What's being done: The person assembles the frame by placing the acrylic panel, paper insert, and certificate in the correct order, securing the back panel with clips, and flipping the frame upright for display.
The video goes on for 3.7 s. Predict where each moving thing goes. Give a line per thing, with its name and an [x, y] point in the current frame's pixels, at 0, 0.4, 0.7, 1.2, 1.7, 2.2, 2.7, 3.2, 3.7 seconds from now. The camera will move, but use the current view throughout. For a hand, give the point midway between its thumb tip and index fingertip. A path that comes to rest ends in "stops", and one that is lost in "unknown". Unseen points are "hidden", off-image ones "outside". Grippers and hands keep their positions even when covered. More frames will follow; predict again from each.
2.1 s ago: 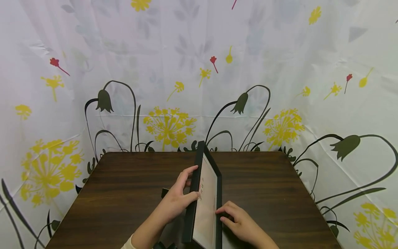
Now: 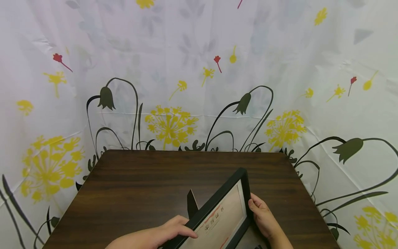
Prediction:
black picture frame with certificate: [216, 223] [216, 223] [207, 218] [200, 203] [195, 183] [193, 168] [193, 165] stops
right hand: [236, 193] [237, 193] [237, 192] [232, 192] [225, 184] [220, 172] [218, 170] stops

